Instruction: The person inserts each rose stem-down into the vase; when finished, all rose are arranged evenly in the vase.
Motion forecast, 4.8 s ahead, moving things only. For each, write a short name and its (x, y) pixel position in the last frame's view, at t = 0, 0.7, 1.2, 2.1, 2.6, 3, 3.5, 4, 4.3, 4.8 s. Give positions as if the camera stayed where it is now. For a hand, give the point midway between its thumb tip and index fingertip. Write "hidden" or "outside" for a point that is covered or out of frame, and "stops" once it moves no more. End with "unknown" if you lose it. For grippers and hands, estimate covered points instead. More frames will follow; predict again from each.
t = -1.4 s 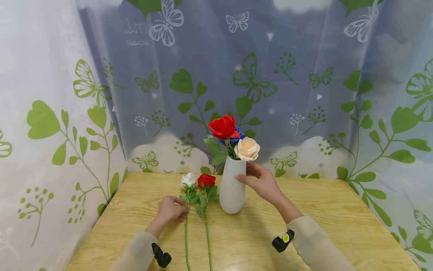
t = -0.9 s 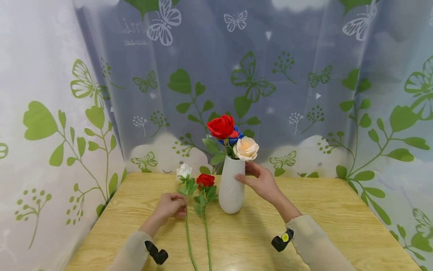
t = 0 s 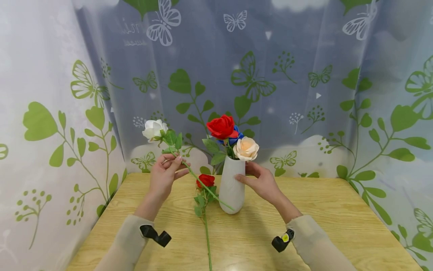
white rose: (155, 131) (122, 131) (116, 120) (136, 104) (138, 110) (144, 106) (146, 103) (140, 100) (172, 102) (192, 112)
left hand: (182, 156) (165, 139) (163, 133) (183, 126) (188, 125) (194, 125) (196, 123) (198, 123) (213, 133) (223, 141)

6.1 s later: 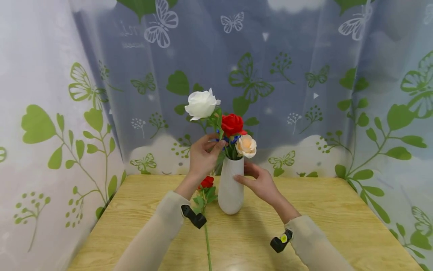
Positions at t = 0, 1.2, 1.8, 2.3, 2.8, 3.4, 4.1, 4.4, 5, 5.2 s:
white rose: (202, 105) (207, 124) (198, 119) (204, 113) (206, 128) stops
left hand: (224, 140) (228, 152) (222, 142) (221, 140) (224, 149) (224, 150) (214, 159) (209, 169) (206, 195) (203, 199)

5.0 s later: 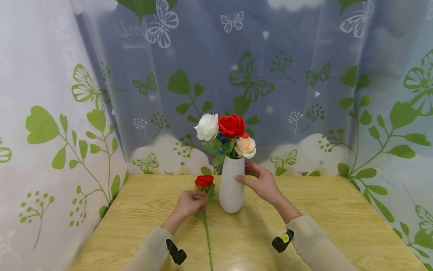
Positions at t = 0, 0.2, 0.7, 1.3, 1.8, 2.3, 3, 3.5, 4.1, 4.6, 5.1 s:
red rose: (204, 182) (202, 182) (200, 183) (199, 185) (193, 179) (192, 165) (174, 134) (148, 118) (125, 116) (120, 109) (136, 103)
left hand: (208, 194) (205, 198) (204, 203) (201, 206) (199, 202) (197, 187) (189, 162) (180, 145) (173, 132) (173, 127) (187, 127)

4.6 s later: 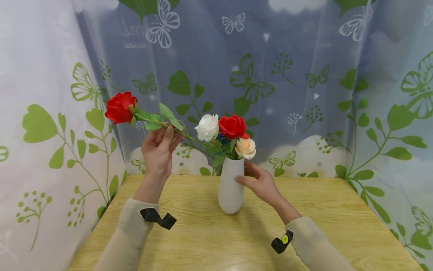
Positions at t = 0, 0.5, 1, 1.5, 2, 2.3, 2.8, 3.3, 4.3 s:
red rose: (122, 108) (138, 102) (162, 108) (188, 113) (207, 120) (211, 120) (210, 115) (214, 125) (218, 134)
left hand: (174, 127) (188, 127) (204, 136) (218, 142) (227, 149) (227, 148) (226, 141) (228, 148) (227, 150)

